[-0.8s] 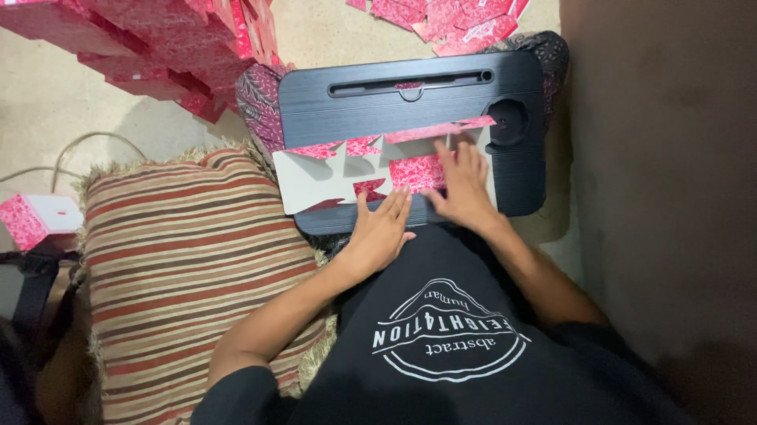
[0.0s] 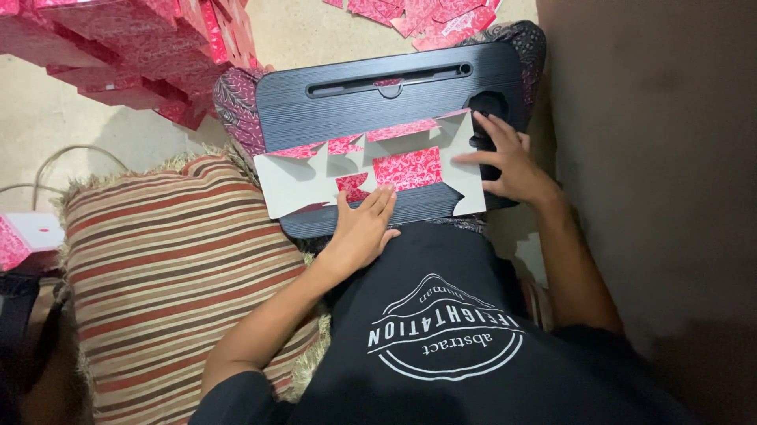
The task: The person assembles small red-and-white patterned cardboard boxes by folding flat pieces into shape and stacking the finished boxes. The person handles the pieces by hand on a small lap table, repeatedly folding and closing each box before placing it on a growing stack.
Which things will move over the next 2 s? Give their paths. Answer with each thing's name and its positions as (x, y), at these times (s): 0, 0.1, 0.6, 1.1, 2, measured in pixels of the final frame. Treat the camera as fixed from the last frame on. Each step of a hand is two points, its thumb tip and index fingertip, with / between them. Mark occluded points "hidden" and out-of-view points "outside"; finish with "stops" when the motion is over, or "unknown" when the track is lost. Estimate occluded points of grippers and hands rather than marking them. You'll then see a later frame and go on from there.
red-and-white patterned cardboard box blank: (373, 165) (372, 166) (370, 165) (345, 172) (348, 208)
left hand: (396, 233)/(393, 198) (395, 234)/(393, 198) (400, 225)/(397, 190) (387, 176)/(383, 173) (372, 211)/(378, 179)
right hand: (481, 185)/(458, 162) (479, 187)/(460, 175) (466, 168)/(477, 154) (429, 167)/(433, 163) (393, 177)/(419, 159)

